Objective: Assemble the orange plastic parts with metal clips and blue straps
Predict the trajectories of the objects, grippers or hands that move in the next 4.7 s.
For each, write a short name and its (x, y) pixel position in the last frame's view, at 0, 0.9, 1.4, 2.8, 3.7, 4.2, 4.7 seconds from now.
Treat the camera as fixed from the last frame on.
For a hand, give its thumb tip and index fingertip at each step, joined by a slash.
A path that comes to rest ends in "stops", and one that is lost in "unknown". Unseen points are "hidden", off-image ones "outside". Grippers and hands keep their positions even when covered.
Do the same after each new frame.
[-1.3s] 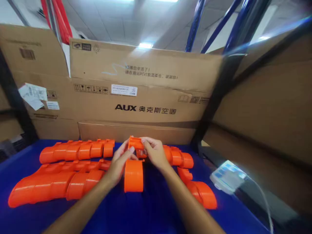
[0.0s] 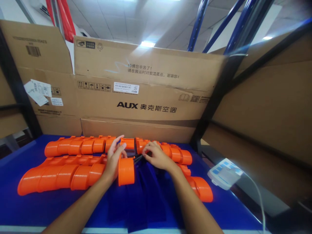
silver metal blade: (141, 143) (142, 140) (142, 140) (138, 140) (131, 139) stops
right hand: (144, 154)/(144, 155) (146, 140)/(148, 137) (147, 141)/(148, 137) (145, 144)/(143, 142) (142, 146)/(136, 142) (138, 149)/(136, 159) (140, 149)/(135, 159)

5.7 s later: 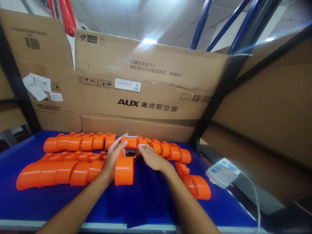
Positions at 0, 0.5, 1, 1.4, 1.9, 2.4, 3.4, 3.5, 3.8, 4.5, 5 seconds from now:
orange plastic tape dispenser body: (125, 162) (125, 162) (126, 162) (129, 164) (130, 165) (132, 166) (128, 166) stops
black clip: hidden hidden (142, 140) (140, 138) (135, 140) (133, 144) stops
blue strap: hidden hidden hidden hidden hidden hidden (159, 178) (159, 178) (155, 167) (146, 167) (145, 167)
left hand: (127, 141)/(127, 134) (127, 140)/(127, 135) (127, 141)/(127, 135) (130, 143)/(130, 136) (131, 144)/(130, 136) (134, 149)/(130, 135) (132, 147)/(130, 137) stops
right hand: (140, 147)/(135, 156) (140, 146)/(135, 156) (145, 139)/(145, 140) (145, 140)/(145, 134) (141, 143)/(141, 139) (140, 144)/(139, 143) (158, 158)/(161, 159) (159, 158)/(160, 159) (156, 149)/(156, 150) (139, 149)/(141, 152) (139, 150)/(141, 152)

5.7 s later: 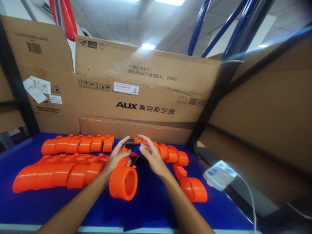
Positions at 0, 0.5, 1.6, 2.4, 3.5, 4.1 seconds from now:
orange plastic tape dispenser body: (124, 174) (126, 175) (123, 166) (126, 173) (135, 159) (136, 158)
blue strap: (139, 156) (135, 150) (123, 145) (140, 155) (135, 143) (135, 145)
left hand: (131, 149)/(129, 136) (133, 151)/(136, 143) (119, 140)/(129, 141) (125, 146)/(132, 145) (123, 145)/(123, 140) (125, 147)/(123, 138)
right hand: (140, 146)/(138, 137) (137, 148)/(139, 144) (143, 163)/(152, 166) (148, 143)/(153, 151) (141, 151)/(142, 141) (139, 153)/(138, 141)

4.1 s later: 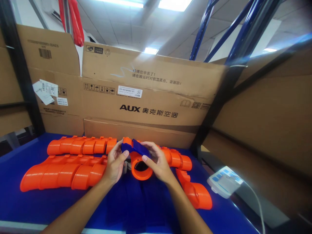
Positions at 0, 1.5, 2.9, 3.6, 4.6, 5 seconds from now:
orange plastic tape dispenser body: (139, 161) (138, 148) (122, 146) stops
orange plastic tape dispenser body: (111, 145) (111, 145) hidden (109, 147) (131, 151) (137, 165)
left hand: (128, 150)/(126, 140) (126, 150)/(123, 135) (119, 153)/(126, 139) (112, 153)/(120, 134) (126, 166)/(141, 147) (137, 156)/(139, 139)
right hand: (142, 156)/(142, 144) (140, 156)/(145, 139) (173, 138)/(158, 140) (171, 138)/(156, 142) (153, 141)/(147, 141) (150, 142)/(148, 151)

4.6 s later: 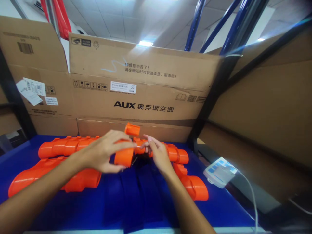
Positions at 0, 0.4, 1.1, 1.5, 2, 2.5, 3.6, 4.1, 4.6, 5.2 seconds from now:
orange plastic tape dispenser body: (127, 149) (134, 163) (121, 163) stops
left hand: (122, 164)/(136, 145) (132, 154)/(134, 136) (121, 145)/(123, 148) (120, 144)/(123, 148) (120, 144)/(122, 148) (120, 145)/(122, 148) (121, 146)/(122, 148) (121, 146)/(122, 148) (122, 146)/(123, 148) (123, 147)/(124, 146)
right hand: (149, 137)/(143, 137) (146, 138)/(144, 148) (141, 156)/(139, 158) (139, 157)/(138, 160) (140, 158)/(138, 159) (138, 156)/(137, 157) (143, 159)/(141, 158) (143, 162)/(138, 163) (143, 159)/(138, 160) (145, 159)/(141, 162)

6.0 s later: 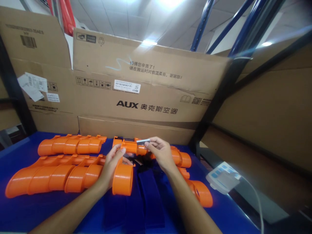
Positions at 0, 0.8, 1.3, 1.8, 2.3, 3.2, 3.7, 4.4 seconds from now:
orange plastic tape dispenser body: (124, 170) (125, 170) (128, 172) (118, 165) (119, 168) (121, 170) (122, 170) (126, 172)
silver metal blade: (143, 141) (138, 141) (132, 144) (123, 138) (126, 140) (128, 140) (129, 141) (128, 143)
black clip: hidden hidden hidden hidden hidden hidden (147, 156) (136, 144)
left hand: (126, 147)/(126, 148) (127, 148)/(125, 147) (131, 152)/(129, 147) (120, 144)/(118, 147) (122, 145)/(120, 147) (125, 147)/(123, 146) (125, 147)/(124, 146) (129, 150)/(127, 146)
right hand: (145, 142)/(147, 142) (142, 144)/(138, 146) (137, 149)/(135, 154) (144, 155)/(141, 158) (149, 158)/(150, 158) (146, 161)/(149, 158) (150, 154)/(152, 154) (142, 147)/(141, 143)

